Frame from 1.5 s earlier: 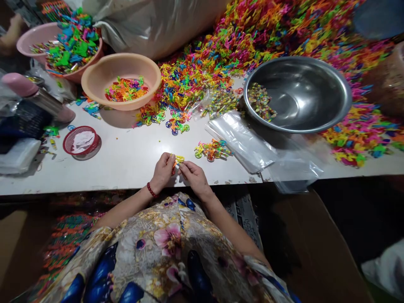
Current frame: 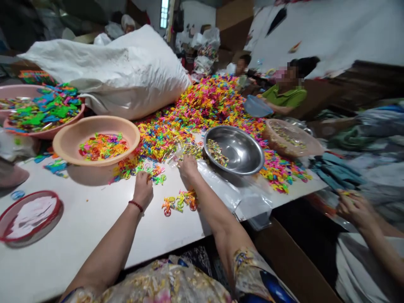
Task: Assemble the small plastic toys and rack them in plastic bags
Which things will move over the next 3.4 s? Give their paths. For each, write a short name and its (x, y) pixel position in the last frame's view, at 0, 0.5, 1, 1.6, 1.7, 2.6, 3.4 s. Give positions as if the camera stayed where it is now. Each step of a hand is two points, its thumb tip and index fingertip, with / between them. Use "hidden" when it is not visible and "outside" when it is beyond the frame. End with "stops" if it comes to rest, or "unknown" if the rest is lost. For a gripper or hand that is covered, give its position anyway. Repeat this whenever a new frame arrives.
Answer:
orange toy bicycle with blue wheels: (152, 180) (150, 180) (150, 179) (146, 179) (144, 179) (154, 200) (157, 213)
bunch of small wrapped sticks: hidden hidden (176, 157) (170, 174) (167, 186) (169, 203) (167, 218)
left hand: (150, 180)/(152, 177) (153, 178)/(151, 175) (153, 177)/(148, 173) (151, 174)/(146, 172) (149, 173)/(145, 170) (154, 198)/(149, 189) (158, 202)/(157, 199)
right hand: (179, 161)/(182, 159) (179, 165)/(176, 158) (176, 160)/(173, 158) (169, 165)/(168, 168) (166, 176)/(163, 181) (164, 206)/(164, 206) (157, 218)/(152, 214)

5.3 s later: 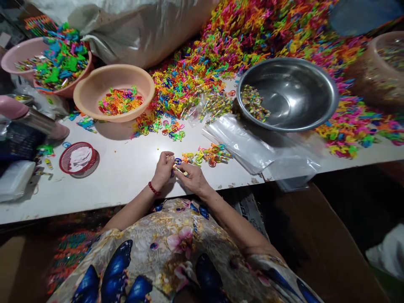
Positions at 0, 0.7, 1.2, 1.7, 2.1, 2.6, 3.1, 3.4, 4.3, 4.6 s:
orange toy bicycle with blue wheels: (177, 163) (186, 152) stops
green and pink toy bicycle: hidden hidden (167, 144) (180, 159) (173, 162) (178, 164) (178, 164) (176, 167) hidden hidden
green toy bicycle with blue wheel: hidden hidden hidden hidden hidden hidden hidden hidden (149, 136) (160, 154)
bunch of small wrapped sticks: (181, 171) (198, 163) (194, 161) (186, 168) (189, 168) (189, 170) (187, 174) (182, 180) (191, 164) (182, 164)
left hand: (176, 155)/(173, 156) (166, 130)/(166, 131) (165, 143)/(165, 143) (176, 151)/(178, 156) (171, 151)/(171, 159) (178, 157)/(176, 162) (179, 159)/(177, 162) (179, 161)/(176, 162) (153, 134)/(151, 135) (156, 153)/(160, 152)
right hand: (176, 171)/(173, 171) (194, 164)/(192, 158) (185, 160)/(184, 152) (183, 167)/(179, 158) (181, 166)/(178, 162) (180, 167)/(177, 167) (179, 171)/(176, 172) (177, 176)/(175, 178) (185, 165)/(183, 164) (179, 166)/(174, 161)

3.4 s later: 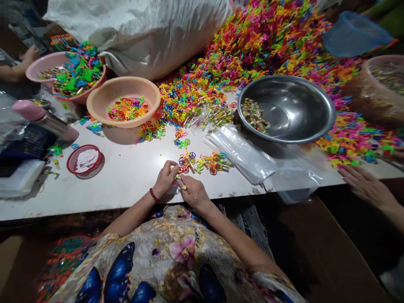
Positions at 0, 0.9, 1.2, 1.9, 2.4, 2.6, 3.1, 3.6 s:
green toy bicycle with blue wheel: hidden (153, 142) (163, 159) (174, 172) (178, 173) (177, 173) (203, 149) (203, 149)
bunch of small wrapped sticks: (182, 185) (192, 170) (183, 170) (184, 175) (187, 177) hidden hidden hidden
left hand: (180, 167)/(177, 168) (157, 140)/(155, 141) (159, 157)/(163, 157) (173, 161)/(171, 169) (176, 163)/(174, 170) (177, 164)/(173, 172) (167, 153)/(164, 148) (153, 168)/(156, 170)
right hand: (178, 181)/(176, 184) (186, 171)/(184, 170) (180, 172)/(176, 166) (180, 173)/(178, 174) (181, 175)/(179, 174) (178, 179)/(174, 179) (202, 161)/(202, 155) (171, 177)/(168, 175)

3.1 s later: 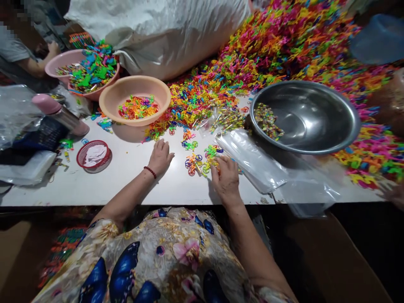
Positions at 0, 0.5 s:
left hand: (174, 153)/(172, 148) (159, 167)/(162, 169)
right hand: (210, 165)/(210, 158) (177, 178)/(173, 175)

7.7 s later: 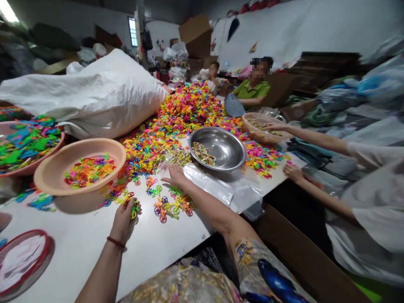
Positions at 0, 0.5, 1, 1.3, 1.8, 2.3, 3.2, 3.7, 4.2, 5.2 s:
small clear plastic bag: (164, 165) (166, 164) (169, 158) (186, 134) (198, 152) (209, 182) (202, 181) stops
handful of small wrapped sticks: hidden hidden hidden hidden hidden hidden hidden hidden (209, 149) (145, 193)
left hand: (135, 199)/(135, 200) (134, 199)/(136, 200) (134, 198)/(136, 199) (134, 199)/(135, 199) (132, 200)/(131, 198) (130, 199)/(129, 198) (132, 200)/(130, 200) (139, 205)/(131, 195) (138, 206)/(132, 197) (125, 202)/(124, 199)
right hand: (162, 179)/(166, 166) (159, 172)/(167, 157) (169, 156)/(166, 154) (191, 139)/(192, 133) (206, 156)/(209, 163) (214, 177)/(216, 175) (199, 154)/(202, 153) unknown

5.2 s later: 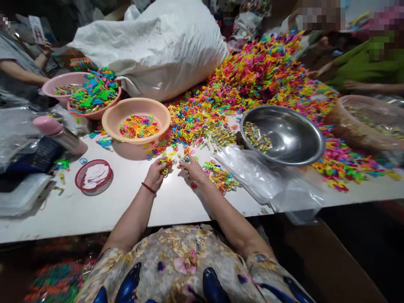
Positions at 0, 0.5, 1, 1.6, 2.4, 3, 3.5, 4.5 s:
bunch of yellow and green toy bicycles: (166, 162) (175, 164) (178, 167) (180, 173) (187, 176) (186, 181) (183, 185) (167, 184)
handful of small wrapped sticks: (186, 160) (184, 167) (188, 171) (192, 177) (199, 178) (197, 181) (193, 191) (180, 188)
left hand: (167, 162)/(166, 159) (175, 167)/(174, 162) (177, 171)/(174, 169) (180, 174)/(175, 174) (182, 182)/(182, 182) (183, 181)/(183, 176) (184, 191)/(184, 181) (167, 174)/(166, 180)
right hand: (179, 161)/(182, 155) (175, 167)/(178, 169) unknown

